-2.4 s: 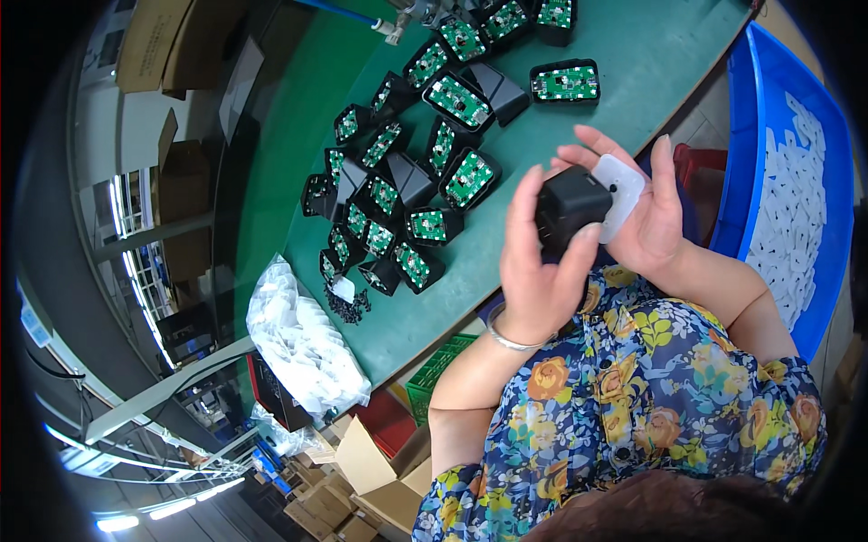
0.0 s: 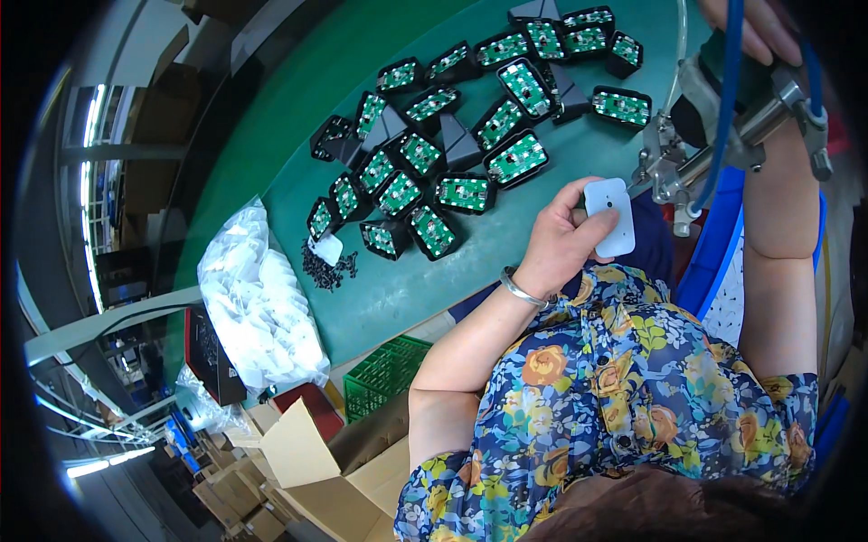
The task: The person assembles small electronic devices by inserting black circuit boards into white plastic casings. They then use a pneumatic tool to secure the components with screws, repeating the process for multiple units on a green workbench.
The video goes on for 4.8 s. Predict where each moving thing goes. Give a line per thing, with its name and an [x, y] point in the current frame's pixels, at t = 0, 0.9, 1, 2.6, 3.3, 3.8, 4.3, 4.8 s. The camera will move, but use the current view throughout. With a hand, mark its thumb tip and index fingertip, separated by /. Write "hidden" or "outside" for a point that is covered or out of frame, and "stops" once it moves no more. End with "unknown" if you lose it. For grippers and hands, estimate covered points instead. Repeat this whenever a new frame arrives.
black housing with circuit board: [586, 213] [575, 218] [568, 226] [596, 205] [593, 195] [502, 239] [421, 279] [360, 308]
white plastic cover: [609, 217] [601, 220] [594, 228] [619, 206] [619, 195] [533, 274] [361, 307] [351, 315]
pneumatic screwdriver with blue hose: [716, 108] [700, 103] [707, 103] [740, 156] [725, 156] [702, 81] [672, 23] outside
left hand: [612, 215]/[606, 186] [604, 219]/[599, 190] [602, 225]/[595, 194] [609, 199]/[611, 180] [608, 187]/[613, 173] [528, 275]/[515, 239] [340, 317]/[308, 317] [591, 252]/[596, 219]

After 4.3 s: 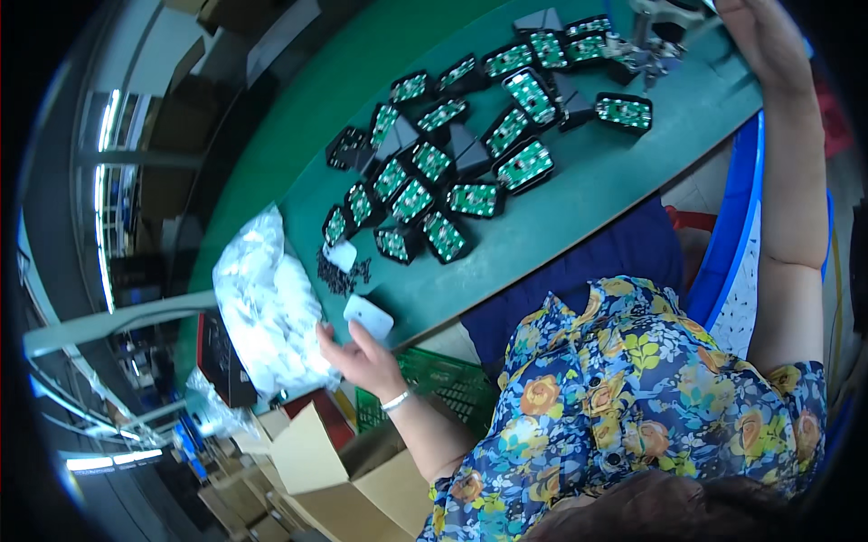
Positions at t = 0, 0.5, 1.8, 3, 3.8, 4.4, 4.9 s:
black housing with circuit board: [424, 289] [368, 317] stops
black housing with circuit board: [624, 111] [621, 114] [672, 276] [667, 247] [609, 221] [611, 233] [600, 227]
pneumatic screwdriver with blue hose: [662, 27] outside stops
left hand: [347, 326]/[316, 324] [586, 265]/[590, 231] [657, 258]/[667, 271] [650, 259]/[656, 249] [602, 253]/[582, 193] [600, 269]/[586, 212] [609, 281]/[602, 217]

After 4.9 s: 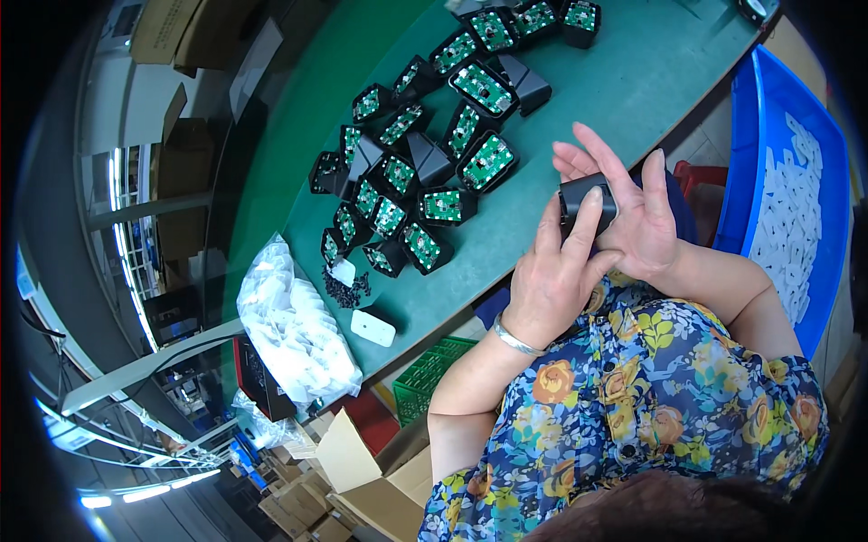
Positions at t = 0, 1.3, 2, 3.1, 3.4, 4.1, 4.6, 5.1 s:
black housing with circuit board: [587, 203] [518, 245] [509, 269] [527, 265] [545, 219] [512, 229] [521, 217] [507, 215]
white plastic cover: hidden [544, 242] [537, 261] [552, 260] [564, 244] [589, 206] [606, 201] [582, 225]
left hand: [610, 257]/[587, 192] [544, 238]/[526, 199] [535, 259]/[515, 208] [548, 270]/[526, 216] [571, 245]/[539, 194] [458, 222]/[496, 191] [507, 221]/[481, 195] [571, 241]/[564, 200]
right hand: [664, 149]/[576, 133] [579, 220]/[554, 130] [563, 298]/[500, 230] [573, 296]/[528, 216] [574, 184]/[524, 174] [601, 154]/[548, 168] [621, 153]/[570, 155] [614, 201]/[585, 152]

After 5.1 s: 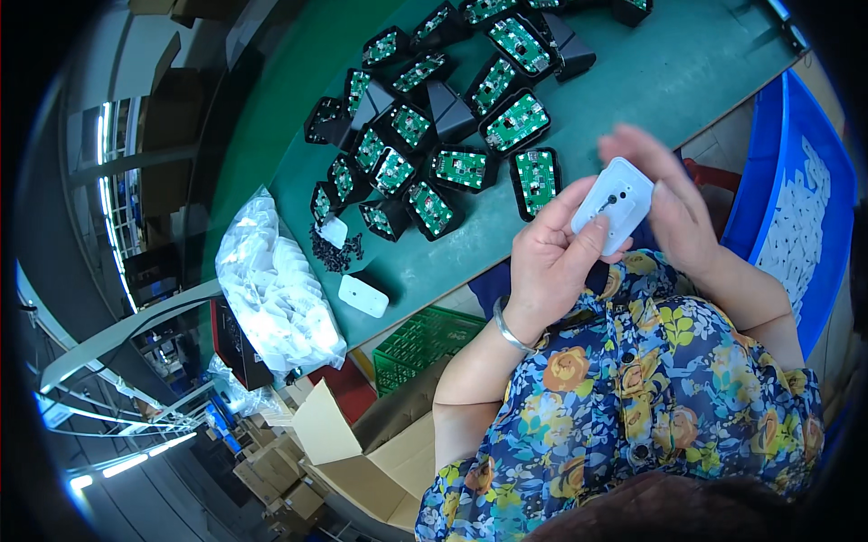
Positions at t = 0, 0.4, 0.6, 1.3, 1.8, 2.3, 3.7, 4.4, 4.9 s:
black housing with circuit board: [536, 182] [536, 182] [536, 182] [536, 182] [536, 182] [536, 182] [557, 183] [585, 183] [615, 193]
white plastic cover: [613, 206] [619, 217] [620, 220] [629, 229] [621, 230] [624, 227] [619, 184] [626, 187] hidden
left hand: [601, 221]/[595, 176] [616, 233]/[611, 189] [618, 234]/[614, 192] [624, 239]/[626, 200] [622, 234]/[619, 199] [617, 236]/[615, 204] [528, 199]/[531, 176] [590, 221]/[549, 164] [622, 230]/[611, 178]
right hand: [655, 185]/[624, 130] [642, 216]/[643, 198] [641, 214]/[647, 200] [664, 224]/[661, 210] [663, 232]/[651, 211] [648, 235]/[631, 197] [637, 119]/[591, 135] [663, 115]/[587, 125] [661, 129]/[580, 131]

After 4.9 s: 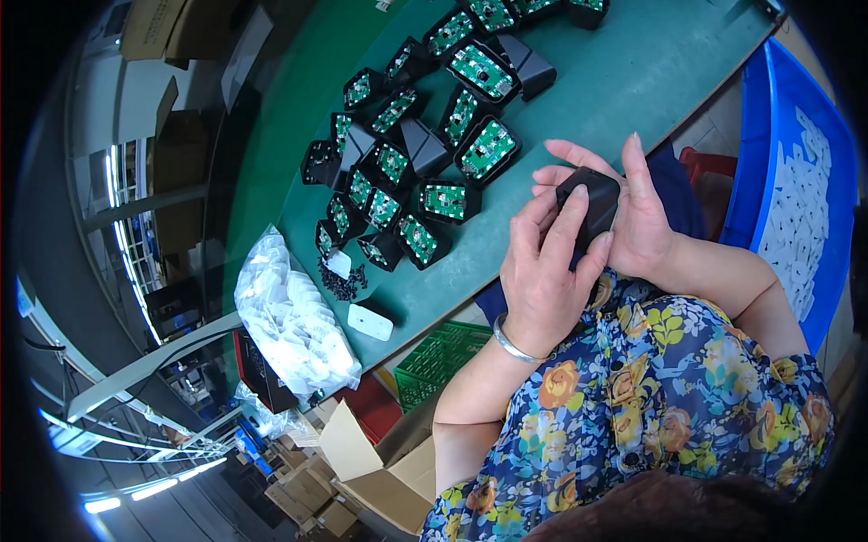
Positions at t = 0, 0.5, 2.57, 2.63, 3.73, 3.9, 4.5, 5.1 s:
white plastic cover: hidden hidden [561, 157] [557, 159] [557, 159] [557, 159] [557, 159] [578, 156]
pneumatic screwdriver with blue hose: hidden hidden hidden [664, 1] [699, 66] [709, 78] [717, 74] [688, 42]
left hand: [602, 240]/[580, 193] [603, 246]/[555, 189] [599, 180]/[554, 138] [617, 188]/[576, 144] [622, 185]/[629, 177] [629, 188]/[636, 179] [627, 201]/[620, 165] [588, 171]/[552, 121]

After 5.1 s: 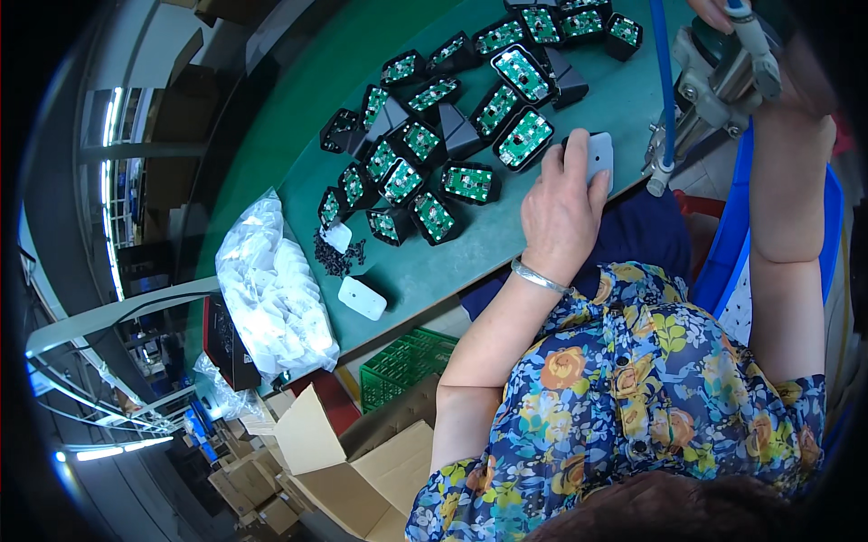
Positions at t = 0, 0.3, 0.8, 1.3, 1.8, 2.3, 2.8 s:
black housing with circuit board: hidden [580, 193] [583, 197] [586, 201] [590, 205] [586, 201] [562, 209]
white plastic cover: [595, 164] [606, 189] [618, 207] [623, 209] [619, 206] [615, 203] [589, 208]
pneumatic screwdriver with blue hose: [713, 70] [702, 75] [687, 90] [694, 91] [688, 93] [667, 93] [700, 111]
left hand: [600, 180]/[578, 130] [610, 191]/[593, 153] [615, 198]/[615, 174] [618, 192]/[623, 173] [619, 197]/[618, 173] [618, 191]/[616, 174] [587, 199]/[579, 170]

